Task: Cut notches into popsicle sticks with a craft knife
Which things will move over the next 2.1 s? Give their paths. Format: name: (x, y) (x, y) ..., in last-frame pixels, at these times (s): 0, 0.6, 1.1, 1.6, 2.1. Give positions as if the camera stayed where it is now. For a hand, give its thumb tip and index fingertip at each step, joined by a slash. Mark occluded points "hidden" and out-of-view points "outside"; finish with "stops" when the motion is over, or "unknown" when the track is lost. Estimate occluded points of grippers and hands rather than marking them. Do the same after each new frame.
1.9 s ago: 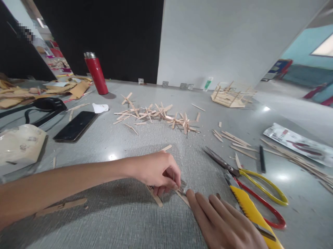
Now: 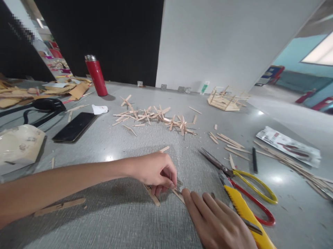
right hand: (205, 212)/(185, 193) (209, 213)/(188, 195) (203, 207)/(184, 192) (200, 209)/(184, 197) (203, 208)/(188, 210)

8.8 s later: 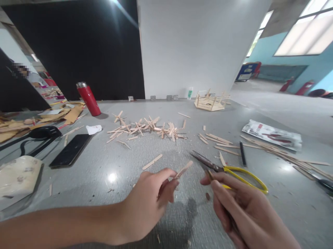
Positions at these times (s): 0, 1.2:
slim black and yellow craft knife: (221, 201) (209, 191)
wooden popsicle stick: (181, 172) (183, 189)
left hand: (178, 181)/(178, 194) (181, 197)/(184, 197)
right hand: (206, 180)/(196, 180) (195, 183)/(197, 194)

